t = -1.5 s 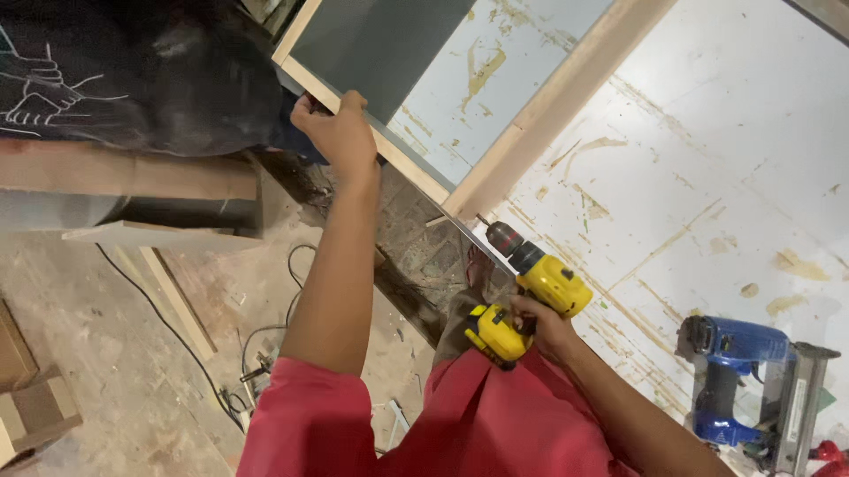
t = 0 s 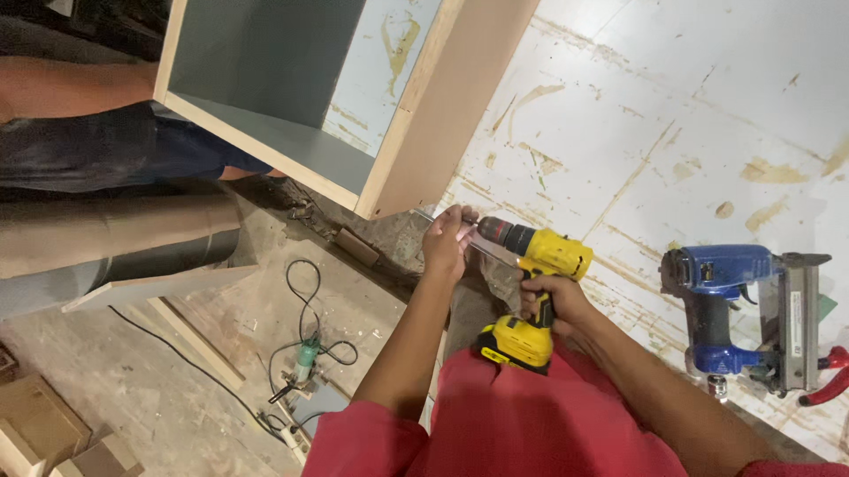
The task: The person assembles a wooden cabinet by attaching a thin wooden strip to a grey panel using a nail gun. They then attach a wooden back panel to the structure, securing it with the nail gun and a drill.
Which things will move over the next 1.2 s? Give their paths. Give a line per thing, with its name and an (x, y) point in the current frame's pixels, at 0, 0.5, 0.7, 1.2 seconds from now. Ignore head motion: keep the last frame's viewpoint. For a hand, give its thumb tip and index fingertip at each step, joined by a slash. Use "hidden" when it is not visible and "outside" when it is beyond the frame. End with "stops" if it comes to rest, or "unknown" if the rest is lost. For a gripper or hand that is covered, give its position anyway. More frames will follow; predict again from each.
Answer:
yellow cordless drill: (544, 269) (529, 263) stops
right hand: (519, 282)/(527, 288) (511, 273)/(504, 268) stops

